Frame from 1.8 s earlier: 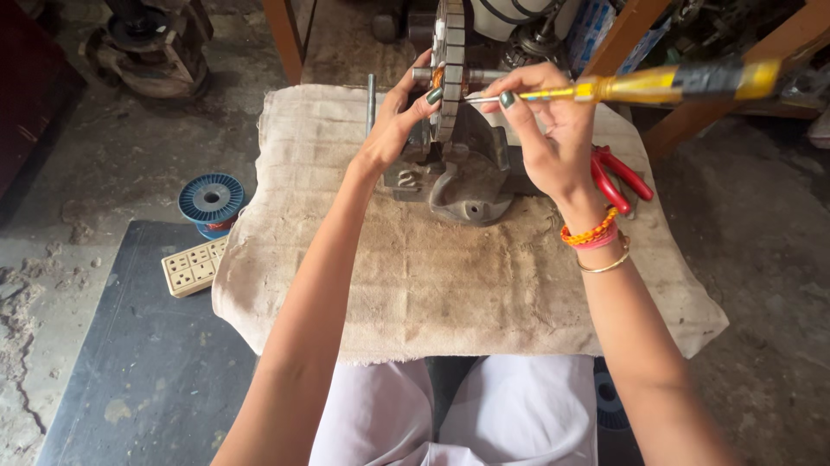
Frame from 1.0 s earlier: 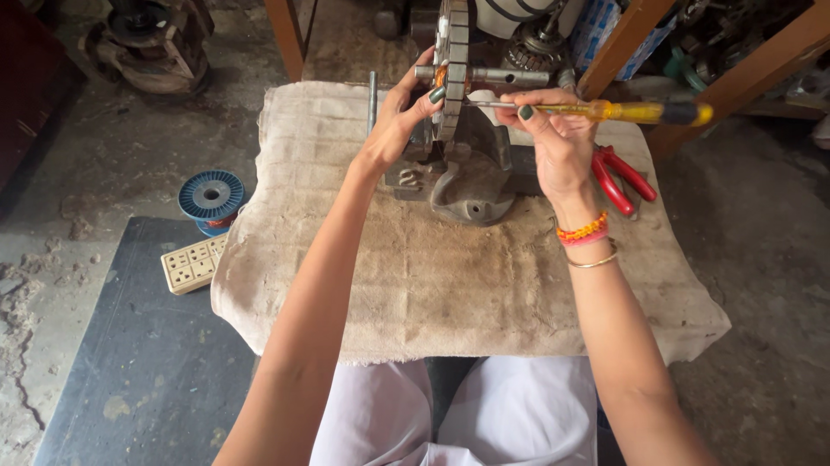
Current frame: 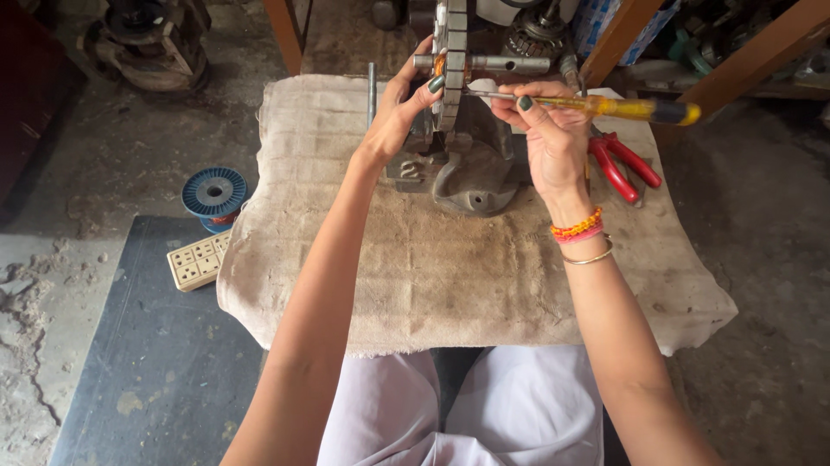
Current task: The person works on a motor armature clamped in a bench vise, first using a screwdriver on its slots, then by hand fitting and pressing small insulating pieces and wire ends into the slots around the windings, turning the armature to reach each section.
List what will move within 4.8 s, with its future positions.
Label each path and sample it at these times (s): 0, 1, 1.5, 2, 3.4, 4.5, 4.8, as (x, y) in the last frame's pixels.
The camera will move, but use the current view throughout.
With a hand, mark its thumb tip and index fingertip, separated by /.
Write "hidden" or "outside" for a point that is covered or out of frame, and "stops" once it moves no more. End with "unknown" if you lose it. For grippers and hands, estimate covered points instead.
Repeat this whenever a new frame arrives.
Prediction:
yellow screwdriver with black tape: (590, 105) (437, 223) (402, 213) (360, 193) (442, 209) (485, 239) (612, 111)
slotted motor armature with copper winding: (450, 61) (453, 55) (443, 48) stops
left hand: (449, 83)/(437, 22) (420, 53)/(439, 22) (426, 70)/(426, 17) (432, 75)/(430, 17) stops
right hand: (525, 100)/(523, 90) (436, 157)/(429, 133) (412, 143)/(404, 117) (394, 149)/(384, 115) (427, 133)/(424, 108) (461, 165)/(455, 142) (602, 158)/(609, 159)

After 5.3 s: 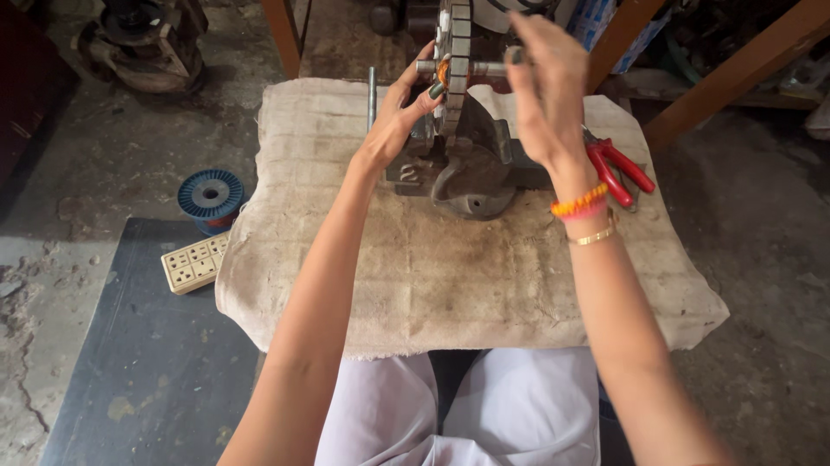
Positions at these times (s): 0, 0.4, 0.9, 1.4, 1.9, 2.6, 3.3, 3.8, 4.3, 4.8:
left hand: (441, 92)/(436, 35) (440, 61)/(439, 32) (440, 63)/(440, 30) (439, 57)/(437, 29) (436, 52)/(438, 23) (440, 61)/(438, 29) (439, 58)/(438, 25) (439, 64)/(438, 31) (444, 71)/(437, 29) (444, 64)/(436, 27)
right hand: (522, 62)/(518, 48) (463, 81)/(475, 61) (465, 75)/(473, 62) (485, 56)/(475, 64) (467, 64)/(473, 67) (467, 74)/(474, 64) (463, 67)/(469, 58) (463, 77)/(472, 57) (466, 77)/(471, 55) (466, 70)/(472, 55)

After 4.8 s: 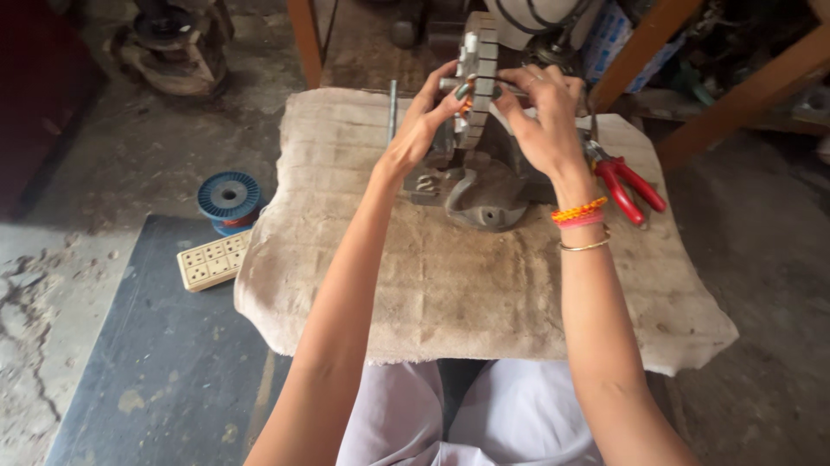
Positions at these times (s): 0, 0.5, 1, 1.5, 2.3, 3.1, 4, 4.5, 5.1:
thin copper wire: hidden hidden hidden hidden (442, 170) (448, 173) (457, 134) (454, 137) (466, 132)
left hand: (469, 88)/(463, 51) (463, 79)/(461, 49) (454, 73)/(462, 51) (460, 86)/(455, 53) (440, 133)/(436, 122) (442, 196)/(444, 190) (446, 140)/(453, 88) (442, 128)/(452, 89) (443, 118)/(453, 82)
right hand: (490, 95)/(496, 81) (489, 87)/(493, 84) (490, 82)/(492, 87) (481, 94)/(488, 81) (447, 184)/(466, 156) (466, 189)/(467, 154) (478, 160)/(466, 137) (476, 163)/(458, 138) (489, 145)/(473, 132)

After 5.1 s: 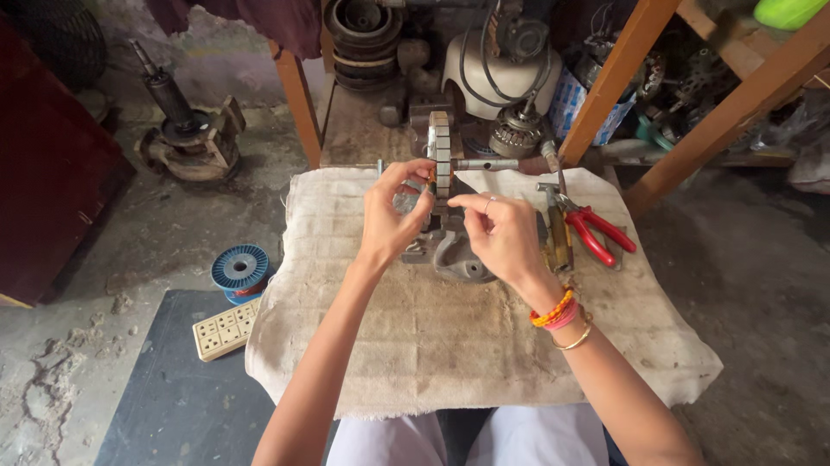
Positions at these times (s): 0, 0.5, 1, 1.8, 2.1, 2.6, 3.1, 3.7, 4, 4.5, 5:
thin copper wire: (446, 202) (457, 176) (469, 160) (431, 225) (447, 227) (425, 234) (437, 250) (451, 199) (455, 196) (459, 176) (465, 156)
left hand: (426, 192)/(430, 162) (426, 194)/(431, 162) (424, 201)/(429, 163) (419, 201)/(423, 180) (432, 216)/(431, 202) (415, 213)/(417, 204) (434, 274)/(436, 265) (423, 191)/(423, 165) (429, 185)/(431, 162) (431, 179)/(432, 163) (437, 184)/(430, 164)
right hand: (468, 211)/(452, 202) (481, 179)/(468, 174) (492, 161)/(478, 159) (455, 236)/(441, 229) (464, 229)/(450, 230) (443, 249)/(429, 234) (436, 228)/(436, 207) (475, 206)/(459, 203) (478, 198)/(464, 198) (477, 182)/(464, 177) (475, 150)/(476, 149)

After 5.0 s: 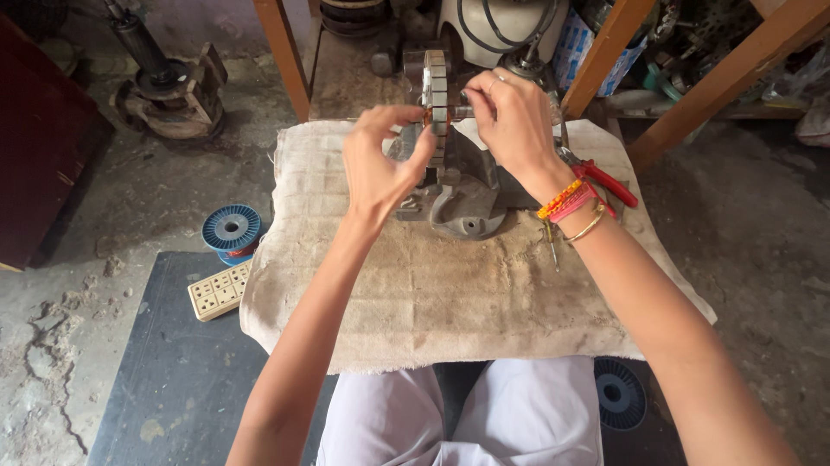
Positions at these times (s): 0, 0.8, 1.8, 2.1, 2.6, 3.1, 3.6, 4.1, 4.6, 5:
thin copper wire: (459, 100) (453, 102) (450, 106) (450, 106) (436, 137) (454, 126) (457, 122) (480, 125) (494, 127) (525, 146)
left hand: (428, 131)/(422, 109) (449, 84)/(454, 76) (424, 108)/(430, 98) (401, 108)/(411, 95) (387, 153)/(395, 139) (395, 157)/(399, 144) (403, 143)/(393, 142) (401, 144)/(412, 126) (429, 144)/(424, 114) (478, 159)/(493, 140)
right hand: (470, 93)/(472, 92) (465, 119)/(456, 106) (456, 106)/(455, 107) (463, 109)/(461, 107) (460, 144)/(450, 149) (477, 129)/(471, 125) (485, 124)/(482, 118) (516, 126)/(514, 122) (535, 133)/(535, 127) (557, 153)/(550, 149)

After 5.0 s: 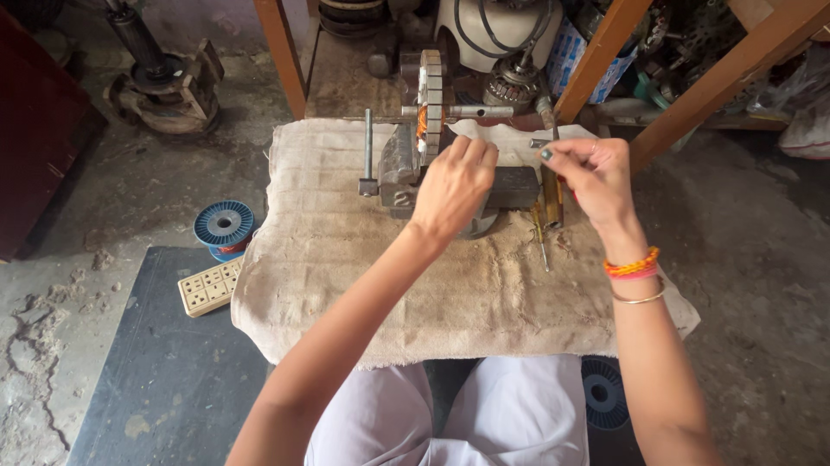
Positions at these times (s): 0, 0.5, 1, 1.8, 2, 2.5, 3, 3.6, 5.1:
thin copper wire: (517, 149) (483, 158) (447, 128) (452, 127) (451, 126) (409, 120) (398, 121) (403, 163) (442, 136)
left hand: (471, 160)/(486, 142) (493, 194)/(499, 183) (415, 158)/(411, 161) (410, 139)/(388, 146) (415, 131)/(389, 138) (394, 105)/(374, 122) (369, 119)/(355, 143) (383, 193)/(381, 210) (423, 143)/(413, 145)
right hand: (548, 156)/(541, 152) (473, 173)/(456, 146) (470, 130)/(465, 133) (475, 132)/(476, 136) (474, 127)/(475, 130) (468, 116)/(461, 127) (456, 110)/(452, 118) (447, 157)/(434, 148) (452, 139)/(452, 135)

